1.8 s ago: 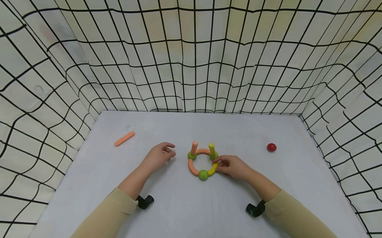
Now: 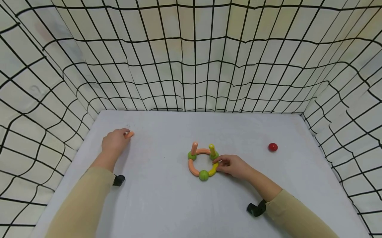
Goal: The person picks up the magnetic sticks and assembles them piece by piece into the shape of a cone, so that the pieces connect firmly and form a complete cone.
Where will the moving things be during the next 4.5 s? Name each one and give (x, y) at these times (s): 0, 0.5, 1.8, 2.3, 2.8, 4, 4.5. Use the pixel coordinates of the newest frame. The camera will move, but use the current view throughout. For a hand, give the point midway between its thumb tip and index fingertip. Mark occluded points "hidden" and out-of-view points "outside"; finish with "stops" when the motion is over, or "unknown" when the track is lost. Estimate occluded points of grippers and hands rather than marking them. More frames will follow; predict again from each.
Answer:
straight orange magnetic stick: (127, 137) (127, 137) (146, 143) (151, 152) (160, 157) (198, 163) (203, 164)
left hand: (122, 134) (123, 134) (144, 141) (150, 149) (160, 153) (195, 157) (198, 159)

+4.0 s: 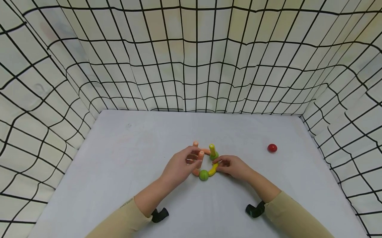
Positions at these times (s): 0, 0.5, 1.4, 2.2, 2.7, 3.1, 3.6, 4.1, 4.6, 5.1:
red magnetic ball: (272, 148) (272, 148) (272, 148) (272, 148) (272, 148) (272, 148) (272, 149) (271, 148) (269, 149) (259, 146)
left hand: (196, 156) (198, 158) (197, 158) (185, 147) (186, 144) (188, 143) (190, 144) stops
right hand: (207, 166) (207, 166) (207, 166) (222, 158) (248, 147) (265, 142) (265, 144) (263, 146) (261, 147) (251, 145)

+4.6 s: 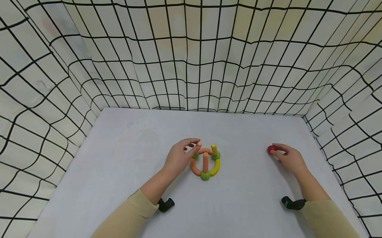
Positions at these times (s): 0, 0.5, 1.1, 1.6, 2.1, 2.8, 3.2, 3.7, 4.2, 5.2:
red magnetic ball: (272, 149) (262, 147) (245, 142) (229, 141) (217, 140) (212, 142) (210, 143) stops
left hand: (193, 144) (193, 144) (194, 144) (194, 144) (194, 144) (195, 145) (195, 145) (196, 147) (196, 148) (195, 157)
right hand: (263, 147) (254, 145) (237, 141) (221, 141) (209, 140) (204, 142) (202, 144) (200, 145) stops

